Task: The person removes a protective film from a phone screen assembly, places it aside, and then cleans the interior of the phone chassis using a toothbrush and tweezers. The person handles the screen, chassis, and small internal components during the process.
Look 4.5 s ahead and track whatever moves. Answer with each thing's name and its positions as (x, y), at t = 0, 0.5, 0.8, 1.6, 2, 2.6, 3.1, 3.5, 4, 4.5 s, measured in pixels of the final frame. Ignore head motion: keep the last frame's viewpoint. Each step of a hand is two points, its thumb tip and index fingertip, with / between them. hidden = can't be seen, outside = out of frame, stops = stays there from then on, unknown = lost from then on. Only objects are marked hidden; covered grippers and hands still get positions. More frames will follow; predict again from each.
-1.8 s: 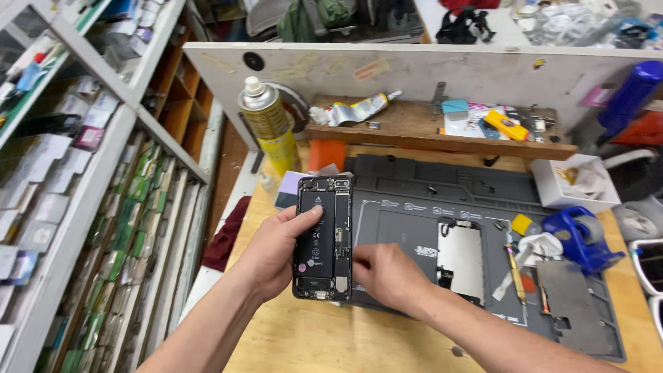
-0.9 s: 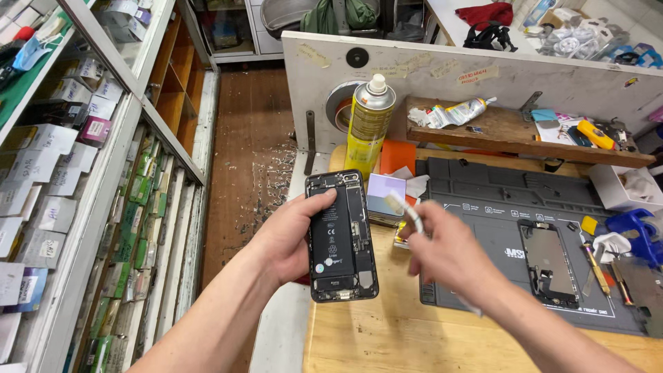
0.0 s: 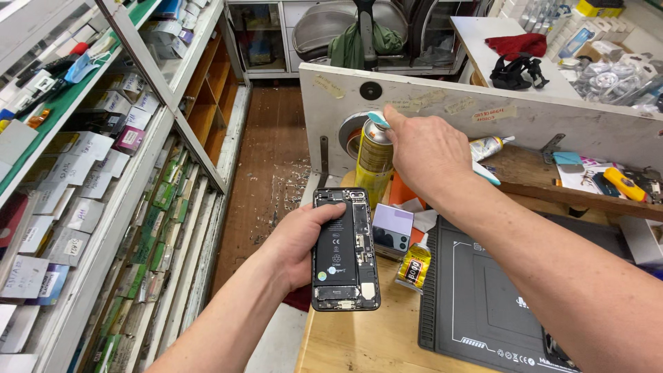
open black phone chassis: (344, 249) (338, 252) (338, 260) (339, 272) (338, 263) (335, 261) (338, 267) (340, 270) (341, 263) (344, 260)
white and teal toothbrush: (435, 150) (434, 146) (440, 181) (431, 209) (418, 231) (434, 226) (431, 229) (423, 230) (422, 235) (414, 233)
left hand: (342, 205)/(351, 207) (341, 209)/(346, 209) (346, 218)/(350, 219) (346, 223)/(351, 224) (344, 219)/(344, 218) (335, 216)/(337, 213) (338, 221)/(341, 221) (338, 224)/(343, 223) (342, 219)/(344, 217) (344, 218)/(346, 216)
right hand: (391, 134)/(392, 119) (388, 131)/(386, 115) (409, 164)/(395, 125) (393, 208)/(374, 174) (384, 212)/(366, 182) (393, 220)/(372, 189) (399, 219)/(382, 185) (388, 225)/(371, 190) (386, 226)/(366, 195) (381, 216)/(364, 183)

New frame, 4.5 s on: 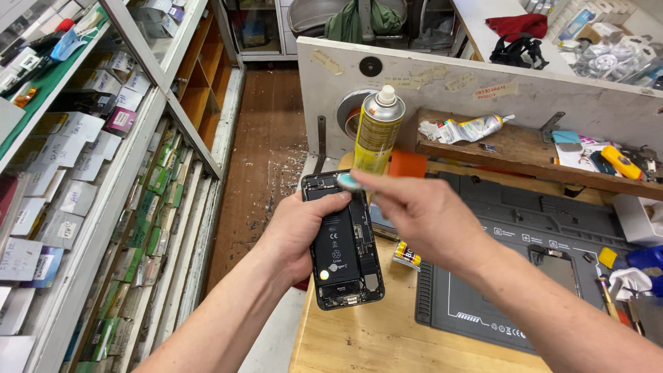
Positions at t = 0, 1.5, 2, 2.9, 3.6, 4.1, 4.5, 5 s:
open black phone chassis: (343, 239) (343, 248) (351, 251) (354, 255) (339, 242) (336, 237) (336, 233) (344, 234)
white and teal toothbrush: (414, 210) (440, 197) (426, 212) (418, 217) (460, 145) (434, 123) (428, 122) (436, 130)
left hand: (343, 197)/(345, 195) (335, 200)/(342, 200) (344, 203)/(351, 202) (346, 207)/(353, 208) (340, 195)/(344, 196) (330, 190)/(338, 194) (331, 185)/(341, 189) (342, 186)/(351, 194)
right hand: (382, 193)/(364, 160) (406, 184)/(396, 152) (390, 198)/(382, 167) (384, 207)/(373, 176) (423, 135)/(412, 104) (405, 120)/(389, 99) (407, 119)/(390, 98) (399, 115)/(393, 78)

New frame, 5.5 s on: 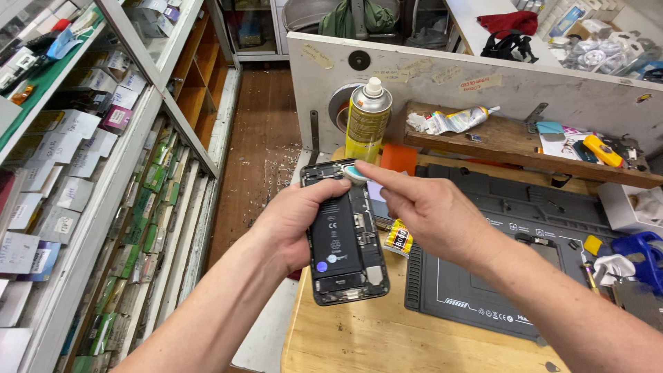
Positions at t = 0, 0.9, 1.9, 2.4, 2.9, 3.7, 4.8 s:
open black phone chassis: (344, 232) (334, 227) (308, 227) (313, 226) (317, 228) (336, 232) (375, 262)
white and teal toothbrush: (423, 205) (426, 180) (393, 172) (398, 176) (408, 180) (379, 180) (471, 286)
left hand: (348, 187)/(352, 188) (332, 180)/(331, 181) (304, 179)/(305, 178) (312, 180)/(311, 178) (312, 182)/(312, 179) (333, 183)/(338, 180) (388, 218)/(392, 223)
right hand: (388, 189)/(363, 155) (383, 177)/(360, 146) (358, 168)/(334, 141) (363, 169)/(341, 142) (367, 167)/(344, 139) (351, 171)/(348, 164) (462, 255)/(478, 244)

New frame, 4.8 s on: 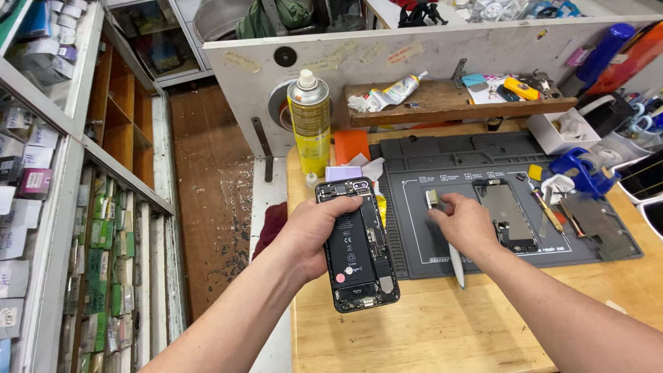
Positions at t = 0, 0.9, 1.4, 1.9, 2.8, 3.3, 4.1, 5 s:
open black phone chassis: (357, 245) (492, 231) (493, 228) (464, 226) (308, 250) (323, 215) (349, 199) (347, 199)
white and teal toothbrush: (449, 238) (456, 251) (460, 258) stops
curved metal tweezers: hidden hidden (576, 178) (577, 163) (383, 163) (355, 131) (372, 132) (371, 132)
left hand: (357, 199)/(362, 202) (489, 187)/(490, 193) (490, 186)/(489, 193) (457, 182)/(458, 187) (287, 203)/(299, 203) (293, 174)/(301, 169) (317, 160)/(324, 159) (316, 160)/(323, 158)
right hand: (433, 214)/(443, 200) (552, 192)/(551, 190) (584, 164)/(583, 165) (565, 132)/(556, 126) (370, 173)/(348, 159) (317, 140)/(322, 132) (339, 140)/(338, 131) (337, 142)/(336, 134)

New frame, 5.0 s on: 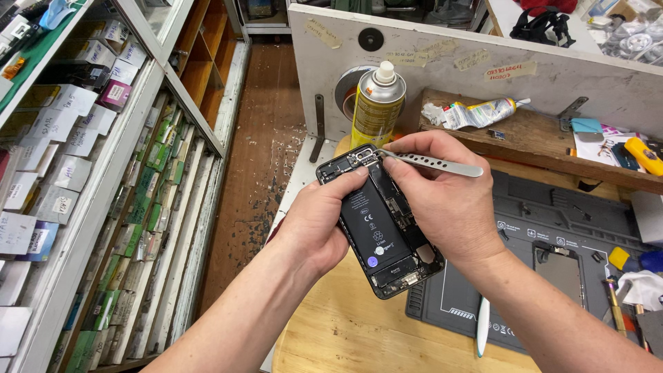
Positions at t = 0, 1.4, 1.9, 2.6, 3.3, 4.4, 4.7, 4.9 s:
open black phone chassis: (380, 221) (387, 224) (393, 216) (392, 216) (394, 216) (392, 223) stops
curved metal tweezers: (431, 162) (438, 166) (455, 163) (448, 166) (450, 165) (456, 159) stops
left hand: (361, 170)/(370, 168) (372, 173)/(379, 170) (377, 166)/(384, 159) stops
right hand: (389, 161)/(392, 150) (398, 165)/(401, 157) (408, 153)/(413, 145) (406, 157)/(409, 145) (408, 158)/(410, 147) (407, 158)/(411, 149) (419, 148)/(419, 143) (414, 151)/(416, 146)

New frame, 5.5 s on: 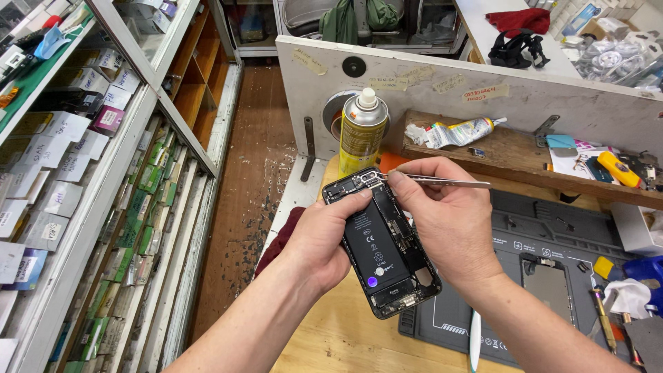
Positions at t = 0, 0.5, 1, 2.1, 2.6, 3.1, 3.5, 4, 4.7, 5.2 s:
curved metal tweezers: (435, 180) (439, 177) (444, 184) (433, 192) (428, 196) (433, 190) (438, 179) (441, 173) (433, 181) (429, 182)

